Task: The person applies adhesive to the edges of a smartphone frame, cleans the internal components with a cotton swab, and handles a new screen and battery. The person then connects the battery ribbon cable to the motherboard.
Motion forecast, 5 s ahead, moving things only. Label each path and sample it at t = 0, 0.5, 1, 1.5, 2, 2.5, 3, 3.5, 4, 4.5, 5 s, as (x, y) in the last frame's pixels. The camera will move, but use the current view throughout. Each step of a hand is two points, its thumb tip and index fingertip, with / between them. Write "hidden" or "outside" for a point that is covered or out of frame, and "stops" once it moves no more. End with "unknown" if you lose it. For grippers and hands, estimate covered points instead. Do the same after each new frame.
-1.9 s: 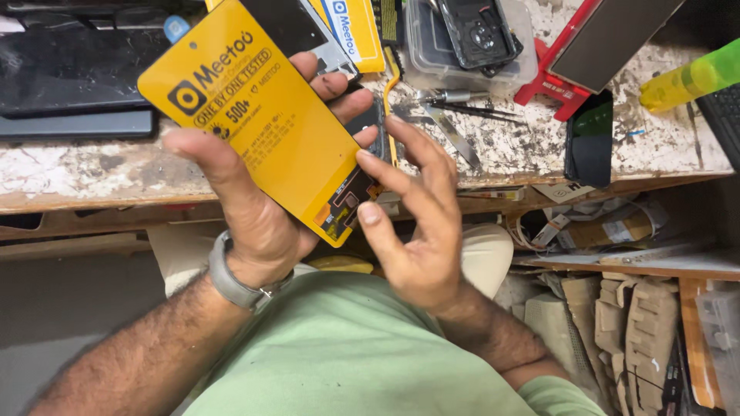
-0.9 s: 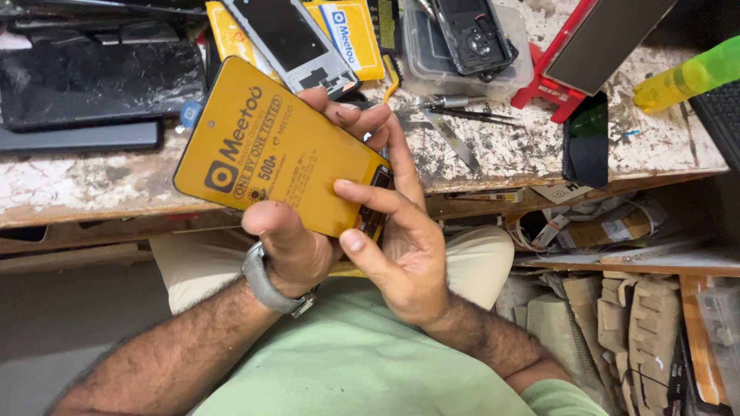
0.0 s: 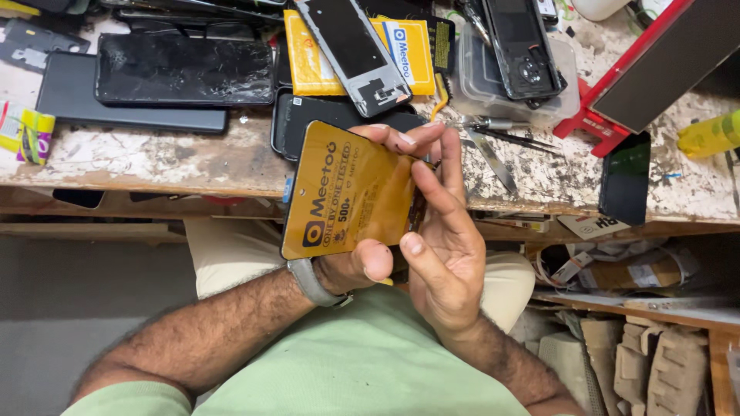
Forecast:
yellow-backed replacement phone screen: (350, 191) (328, 214) (344, 241) (360, 249) (381, 225) (346, 197) (362, 193) (392, 197) (364, 167) (453, 224) (631, 218)
clear protective film: hidden hidden hidden hidden (499, 261) (588, 153) hidden hidden hidden hidden hidden
left hand: (371, 270)/(384, 129) (351, 308)/(359, 153) (378, 323)/(364, 182) (402, 317)/(380, 190) (395, 321)/(391, 175) (258, 223)/(389, 142) (266, 188)/(420, 160) (310, 183)/(457, 168) (281, 160)/(426, 148) (385, 176)/(514, 200) (324, 127)/(401, 30)
right hand: (407, 239)/(416, 181) (398, 244)/(402, 192) (402, 253)/(412, 200) (398, 258)/(402, 228) (556, 327)/(613, 295) (563, 177)/(578, 167) (507, 239)/(478, 230) (480, 249)/(380, 236) (457, 248)/(437, 225) (504, 275)/(405, 244) (645, 311)/(563, 244)

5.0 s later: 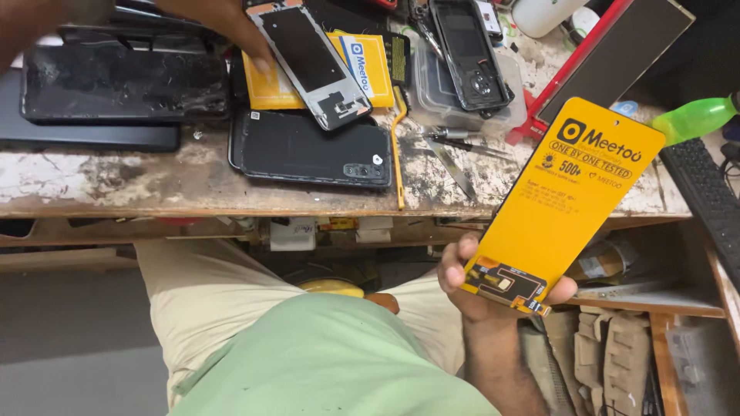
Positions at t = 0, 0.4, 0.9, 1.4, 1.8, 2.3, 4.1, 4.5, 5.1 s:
yellow-backed replacement phone screen: (560, 208) (530, 195) (508, 204) (508, 213) (586, 211) (509, 187) (482, 185) (486, 180) (443, 183)
opened Vivo phone frame with battery: (308, 64) (308, 64) (311, 63) (311, 31) (325, 43) (379, 195) (448, 203) (437, 184) (422, 157)
yellow Meetoo padded envelope: (318, 72) (318, 72) (318, 72) (300, 59) (312, 60) hidden hidden hidden (333, 48)
left hand: (272, 132)/(344, 37) (262, 74)/(353, 21) (247, 53)/(316, 9) (269, 16)/outside outside (319, 146)/(331, 136) (447, 202)/(430, 167) unknown
right hand: (577, 292)/(503, 236) (552, 271)/(485, 212) (540, 279)/(474, 217) (541, 285)/(477, 222) (576, 280)/(512, 180) (456, 266)/(486, 168) (428, 253)/(491, 176) (464, 233)/(516, 157) (402, 261)/(470, 168)

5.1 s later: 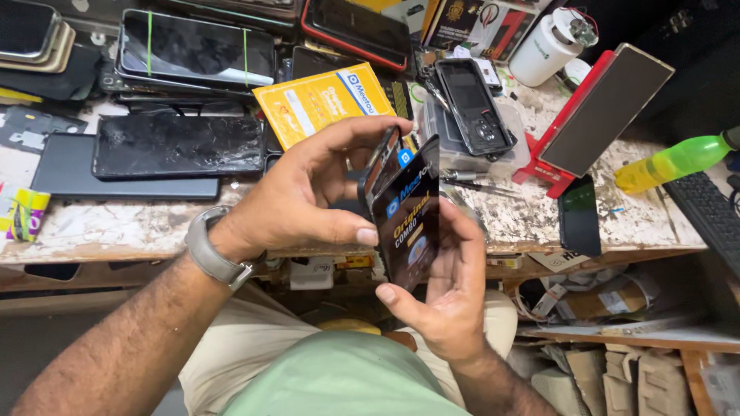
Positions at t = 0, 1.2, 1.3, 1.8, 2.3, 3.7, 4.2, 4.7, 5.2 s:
yellow-backed replacement phone screen: (412, 214) (379, 202) (378, 195) (359, 179) (338, 179) (338, 183) hidden hidden hidden
opened Vivo phone frame with battery: (379, 191) (370, 207) (370, 201) (356, 184) (336, 184) (337, 187) (307, 176) (280, 190) (268, 191)
left hand: (371, 237)/(397, 128) (358, 229)/(381, 126) (372, 210)/(380, 122) (328, 143)/(331, 111) (295, 153)/(295, 127) (289, 154)/(282, 119) (305, 188)/(323, 139) (320, 209)/(318, 153) (315, 211)/(312, 157)
right hand: (381, 288)/(440, 201) (365, 263)/(420, 189) (366, 254)/(425, 185) (402, 256)/(448, 183) (425, 239)/(427, 216) (418, 224)/(426, 206) (350, 269)/(346, 274) (412, 238)/(407, 224) (375, 245)/(379, 230)

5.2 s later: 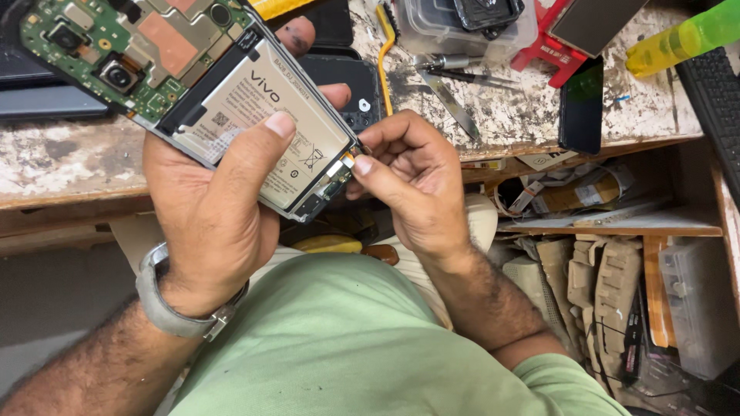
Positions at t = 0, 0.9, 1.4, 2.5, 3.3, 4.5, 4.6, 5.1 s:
opened Vivo phone frame with battery: (202, 95) (210, 96) (194, 98) (180, 117) (344, 142) (375, 204) (374, 203) (363, 208)
left hand: (276, 121)/(260, 34) (253, 111)/(239, 36) (249, 113)/(231, 35) (246, 141)/(227, 65) (263, 195)/(306, 146) (380, 207)/(376, 172) (377, 206)/(374, 168) (367, 211)/(363, 174)
right hand: (362, 160)/(366, 141) (360, 172)/(351, 132) (337, 181)/(340, 129) (351, 177)/(341, 143) (411, 133)/(447, 70) (391, 162)/(406, 120) (391, 160)/(403, 122) (380, 169)/(386, 137)

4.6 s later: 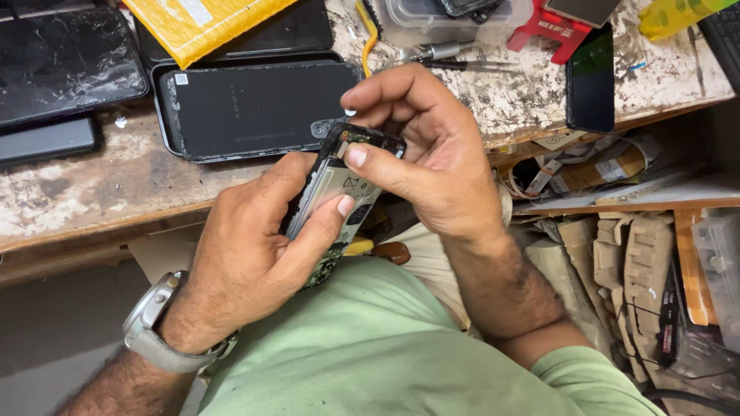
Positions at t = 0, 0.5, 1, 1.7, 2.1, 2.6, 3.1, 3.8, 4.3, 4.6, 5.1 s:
opened Vivo phone frame with battery: (339, 202) (327, 209) (331, 214) (322, 198) (317, 189) (313, 193) (312, 194) (300, 193) (304, 203) (302, 207) (296, 207)
left hand: (341, 205)/(336, 165) (330, 212)/(323, 173) (335, 217)/(328, 162) (325, 194)/(313, 164) (320, 183)/(304, 170) (315, 189)/(305, 162) (312, 190)/(302, 169) (307, 187)/(290, 172) (307, 190)/(301, 176) (306, 194)/(298, 178) (301, 194)/(286, 184)
right hand: (353, 155)/(362, 113) (341, 166)/(344, 131) (346, 162)/(352, 137) (332, 143)/(337, 120) (350, 135)/(346, 87) (333, 145)/(354, 85) (350, 137)/(367, 56) (329, 130)/(353, 66) (326, 134)/(346, 70) (318, 136)/(339, 73) (310, 135)/(325, 65)

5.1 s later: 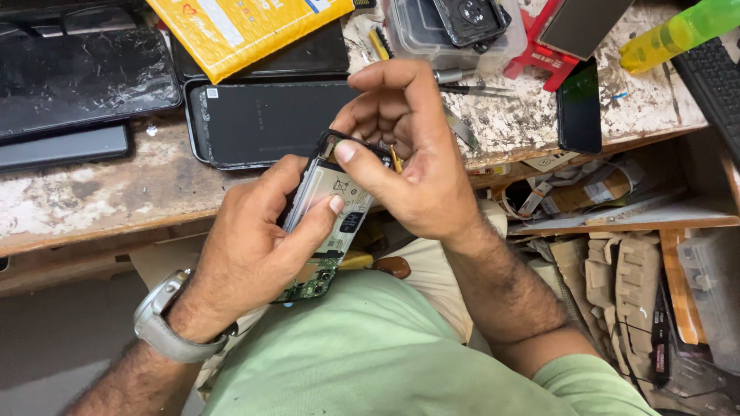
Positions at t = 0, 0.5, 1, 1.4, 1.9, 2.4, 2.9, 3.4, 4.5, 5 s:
opened Vivo phone frame with battery: (328, 216) (329, 218) (320, 219) (310, 200) (222, 86) (249, 104) (246, 99) (213, 104) (187, 90) (183, 96)
left hand: (333, 205)/(317, 196) (335, 208)/(322, 189) (329, 203)/(320, 191) (304, 174)/(318, 135) (289, 128)/(202, 62) (271, 121)/(210, 36) (269, 118)/(173, 25) (267, 136)/(118, 57) (249, 130)/(94, 63) (245, 132)/(98, 73)
right hand: (345, 151)/(363, 90) (336, 150)/(355, 106) (339, 148)/(342, 97) (354, 142)/(361, 80) (337, 154)/(351, 104) (362, 178)/(385, 139) (344, 176)/(355, 139) (341, 186)/(356, 144) (343, 164)/(344, 118) (322, 192)/(329, 119)

